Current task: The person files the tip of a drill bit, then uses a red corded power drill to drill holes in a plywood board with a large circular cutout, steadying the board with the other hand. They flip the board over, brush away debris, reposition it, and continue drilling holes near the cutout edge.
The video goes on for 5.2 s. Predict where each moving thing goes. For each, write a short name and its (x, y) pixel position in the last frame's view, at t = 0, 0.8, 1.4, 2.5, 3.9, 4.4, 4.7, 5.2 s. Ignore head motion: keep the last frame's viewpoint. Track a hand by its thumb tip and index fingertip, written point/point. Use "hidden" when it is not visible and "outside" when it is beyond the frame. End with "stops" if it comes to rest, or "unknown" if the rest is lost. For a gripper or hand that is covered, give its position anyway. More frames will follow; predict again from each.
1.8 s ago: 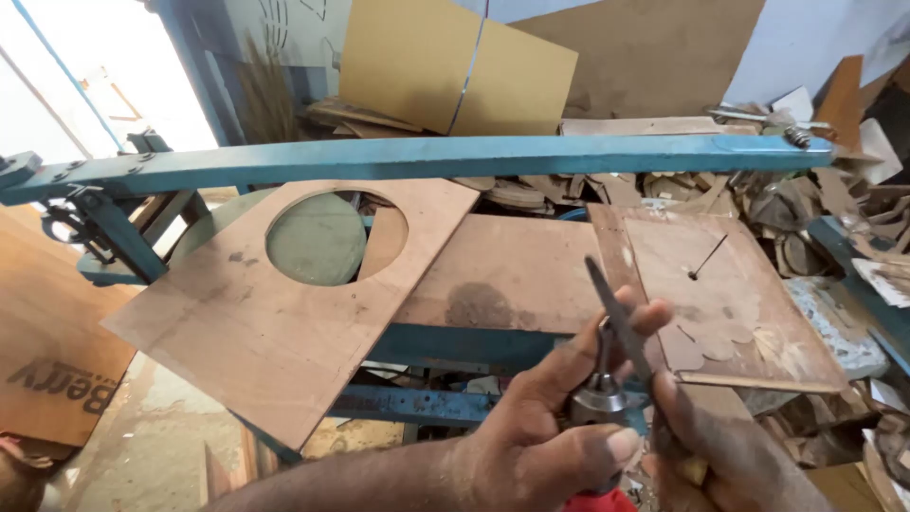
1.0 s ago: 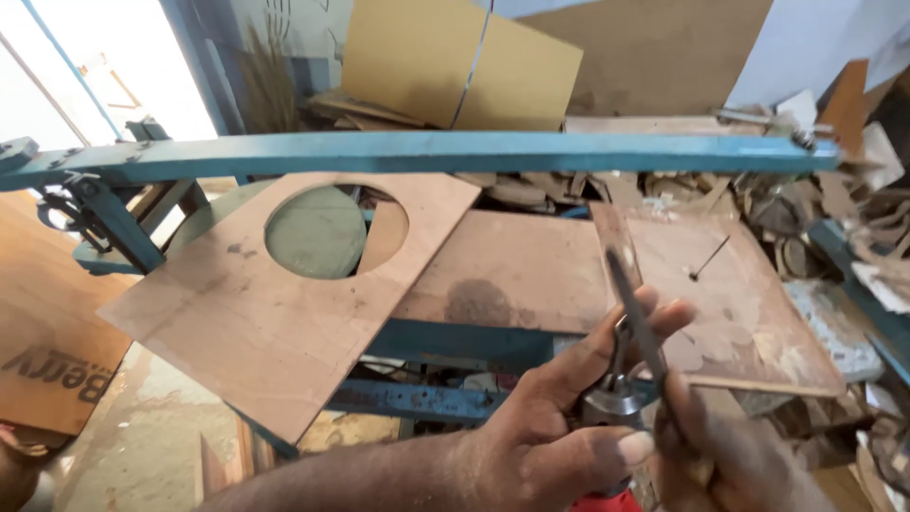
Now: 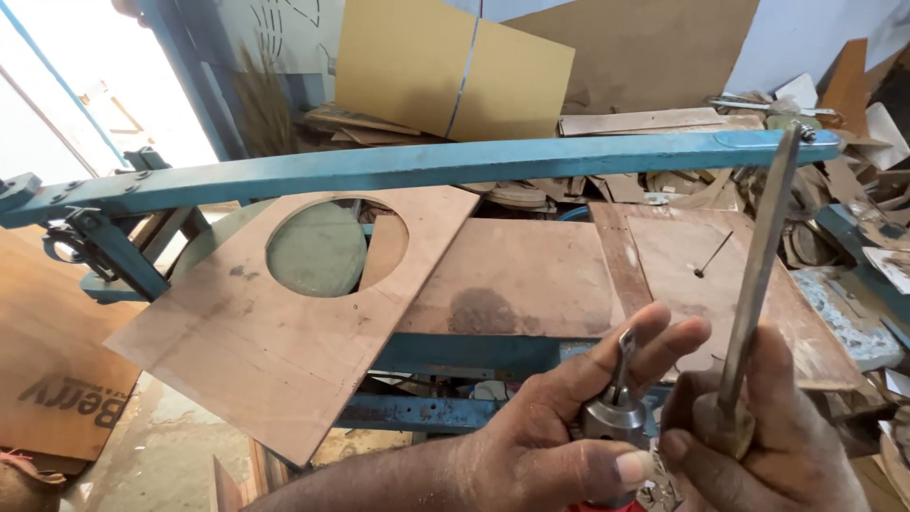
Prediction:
metal file with wooden handle: (754, 292) (645, 365) (620, 284) (723, 352) (639, 291) (640, 288) (634, 265) (637, 333)
red corded power drill: (613, 427) (602, 415) (611, 410) (598, 462) (619, 419) (616, 410) (621, 411) (607, 402)
left hand: (622, 454)/(656, 320) (616, 444)/(634, 306) (626, 422)/(644, 289) (648, 406)/(605, 381) (655, 431)/(677, 312) (654, 422)/(673, 317) (661, 423)/(673, 308) (647, 416)/(655, 304)
right hand: (680, 445)/(711, 327) (664, 475)/(676, 390) (658, 427)/(656, 308) (658, 471)/(712, 363) (662, 438)/(669, 365) (664, 422)/(680, 323) (657, 429)/(676, 328) (708, 394)/(720, 279)

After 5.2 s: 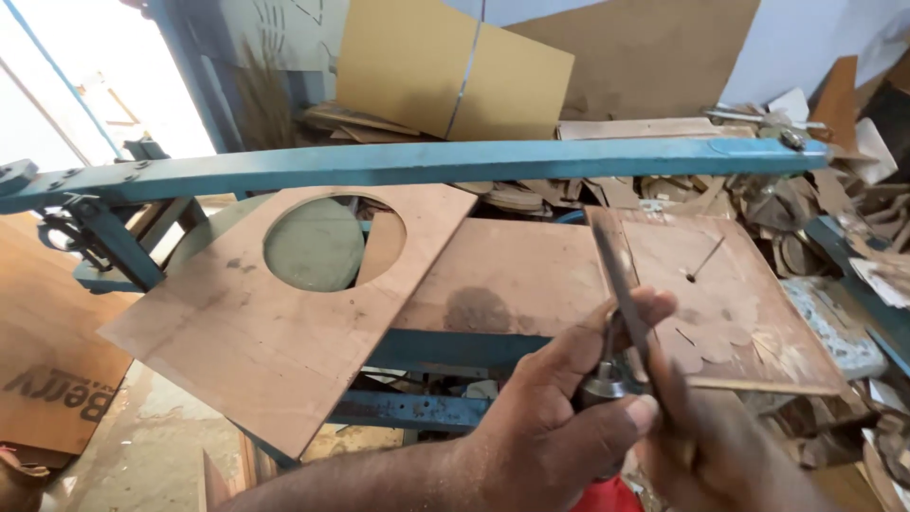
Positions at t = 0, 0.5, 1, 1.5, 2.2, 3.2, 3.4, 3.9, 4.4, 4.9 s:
metal file with wooden handle: (636, 330) (646, 318) (682, 302) (619, 291) (620, 323) (591, 269) (631, 287) (705, 289) (595, 298) (558, 382)
red corded power drill: (606, 395) (620, 396) (613, 401) (614, 393) (598, 395) (603, 416) (626, 440) (570, 436) (491, 448) outside
left hand: (645, 409)/(656, 300) (650, 411)/(652, 296) (649, 409)/(665, 302) (645, 401)/(660, 298) (629, 405)/(652, 313) (637, 435)/(657, 314) (668, 457)/(689, 326) (596, 467)/(567, 313) (521, 456)/(486, 313) (472, 476)/(420, 342)
right hand: (705, 391)/(720, 277) (669, 345)/(682, 160) (671, 446)/(694, 339) (646, 429)/(655, 325) (624, 410)/(643, 314) (617, 427)/(629, 298) (640, 456)/(673, 325) (671, 403)/(725, 298) (601, 361)/(615, 283) (543, 403)/(539, 374)

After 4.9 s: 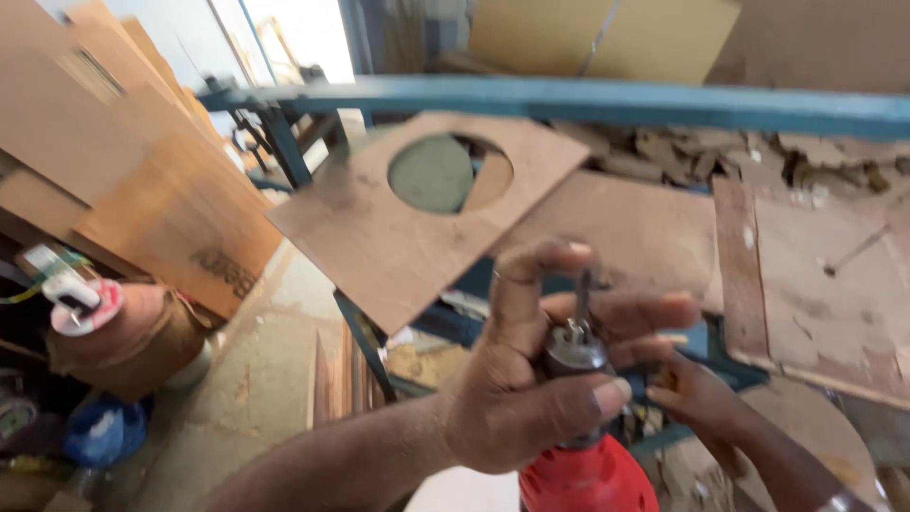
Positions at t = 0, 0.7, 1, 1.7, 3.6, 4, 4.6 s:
metal file with wooden handle: (660, 375) (628, 415) (643, 427) hidden hidden hidden hidden
red corded power drill: (580, 455) (575, 416) (593, 416) (615, 377) hidden hidden (589, 337)
plywood board with circular cutout: (424, 220) (424, 220) (424, 220) (424, 220) (424, 220) (347, 253) (332, 279)
left hand: (609, 389)/(587, 252) (566, 359)/(521, 242) (593, 355)/(559, 240) (622, 310)/(601, 206) (354, 284)/(298, 289) (393, 345)/(408, 352) (393, 369)/(411, 375)
right hand: (639, 391)/(640, 363) (626, 450)/(621, 409) (637, 446)/(632, 405) (615, 414)/(615, 394) unknown

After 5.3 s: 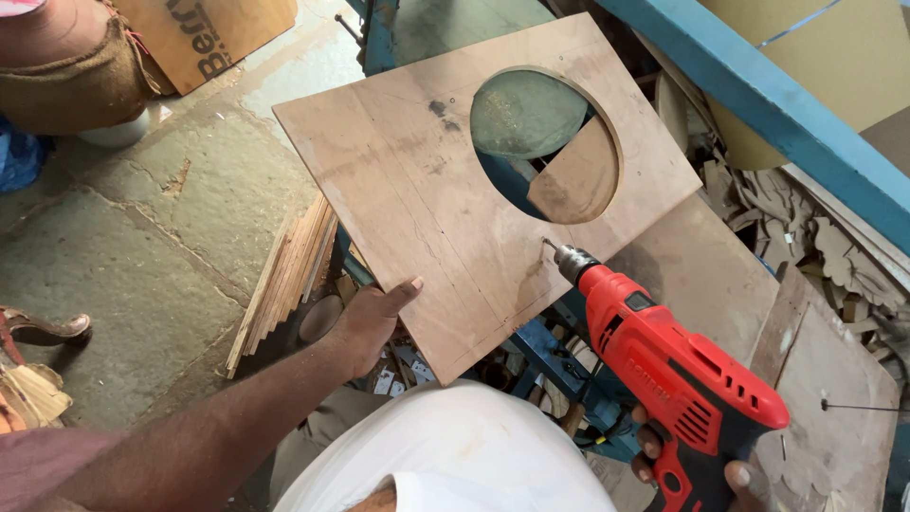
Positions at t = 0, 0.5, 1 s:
red corded power drill: (675, 374) (744, 298) (734, 183)
left hand: (418, 282)/(418, 296) (419, 284)/(420, 294) (416, 277)/(435, 268)
right hand: (738, 458)/(680, 371) (836, 328)/(755, 303) (815, 217)/(784, 180)

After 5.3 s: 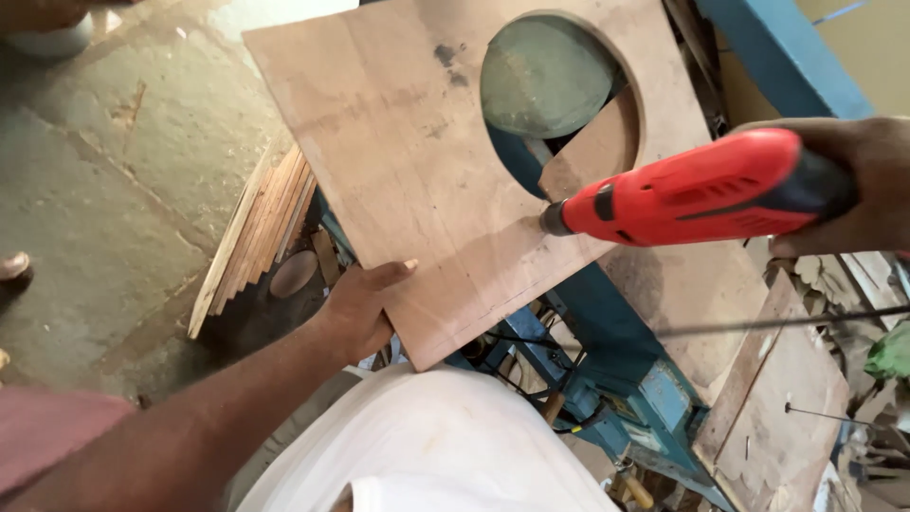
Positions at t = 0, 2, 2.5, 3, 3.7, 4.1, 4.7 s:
red corded power drill: (704, 192) hidden hidden hidden (786, 276) (787, 273) (785, 268)
plywood board with circular cutout: (476, 156) (559, 173) (573, 223) (619, 268) (611, 272) stops
left hand: (411, 264)/(414, 260) (511, 275)/(505, 280) (412, 200)/(415, 182) (525, 326)/(521, 306) (521, 339)/(519, 315) stops

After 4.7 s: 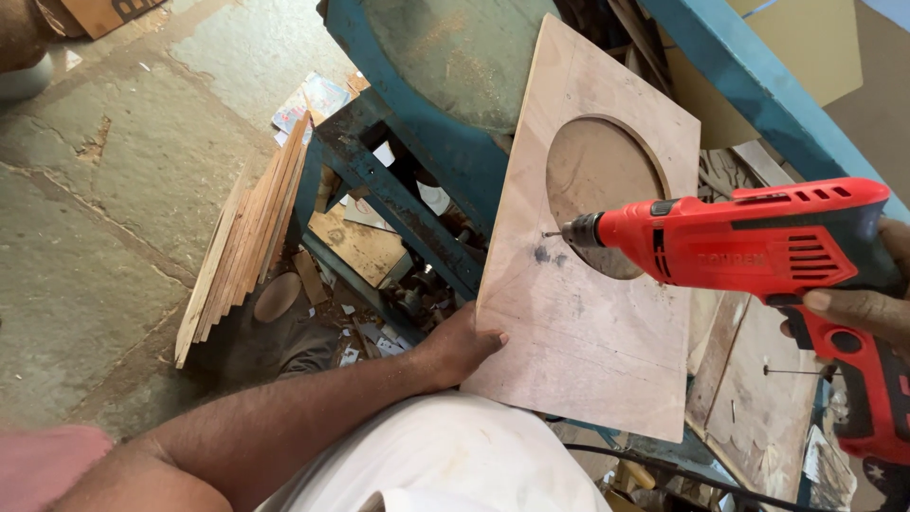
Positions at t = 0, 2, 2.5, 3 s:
red corded power drill: (754, 245) hidden hidden (696, 214)
left hand: (507, 336)/(502, 312) (496, 337)/(478, 314) stops

